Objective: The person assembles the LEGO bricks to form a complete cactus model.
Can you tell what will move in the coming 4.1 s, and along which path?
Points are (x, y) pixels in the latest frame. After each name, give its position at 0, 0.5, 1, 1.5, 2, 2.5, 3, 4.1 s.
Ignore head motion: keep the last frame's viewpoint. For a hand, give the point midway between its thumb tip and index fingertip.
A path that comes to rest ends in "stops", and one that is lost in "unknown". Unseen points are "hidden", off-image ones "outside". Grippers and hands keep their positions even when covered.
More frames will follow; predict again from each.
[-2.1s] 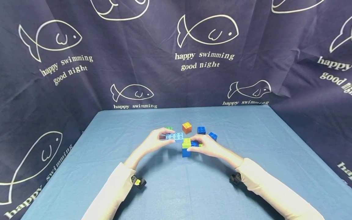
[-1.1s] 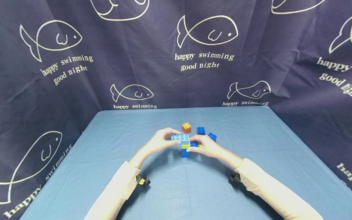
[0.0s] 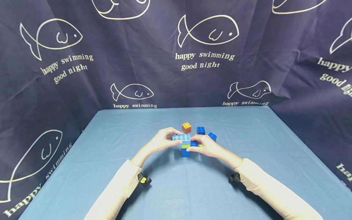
right hand: (191, 146) (191, 146) (191, 146) (191, 146) (190, 146) (190, 146) (190, 147) (200, 145)

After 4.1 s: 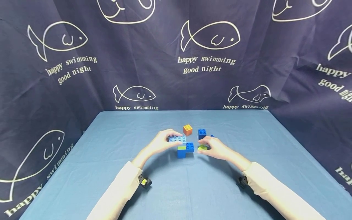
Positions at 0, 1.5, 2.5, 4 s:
right hand: (202, 147) (203, 152) (203, 154) (202, 144)

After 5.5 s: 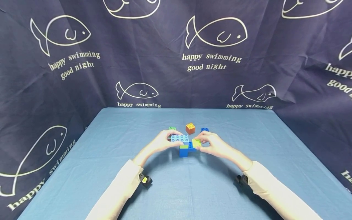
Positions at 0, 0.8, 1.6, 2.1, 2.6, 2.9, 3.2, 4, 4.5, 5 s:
right hand: (199, 145) (199, 145) (198, 146) (198, 146) (198, 146) (198, 146) (198, 145) (206, 142) (212, 137) (215, 136)

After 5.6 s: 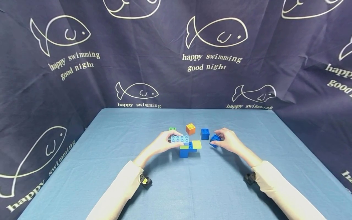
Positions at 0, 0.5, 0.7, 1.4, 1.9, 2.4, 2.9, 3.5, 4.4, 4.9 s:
dark blue 2x2 LEGO brick: (215, 141) (215, 141) (214, 141) (214, 141) (213, 141) (213, 139) (213, 136) (209, 136) (203, 139) (202, 139)
right hand: (217, 138) (217, 140) (216, 140) (216, 141) (216, 140) (216, 139) (215, 136) (211, 135) (206, 138) (204, 139)

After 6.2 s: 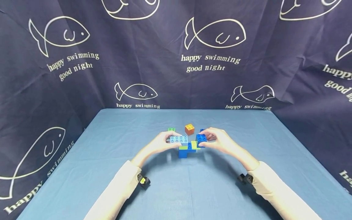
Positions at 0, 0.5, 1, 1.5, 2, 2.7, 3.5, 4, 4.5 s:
right hand: (204, 140) (203, 140) (203, 140) (209, 140) (212, 137) (210, 133) (208, 130) stops

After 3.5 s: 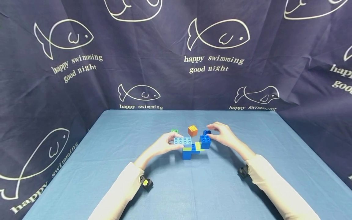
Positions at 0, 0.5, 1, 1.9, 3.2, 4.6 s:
dark blue 2x2 LEGO brick: (207, 133) (207, 133) (207, 134) (206, 135) (206, 130) (196, 129)
right hand: (211, 131) (210, 131) (211, 134) (211, 136) (210, 130) (200, 129)

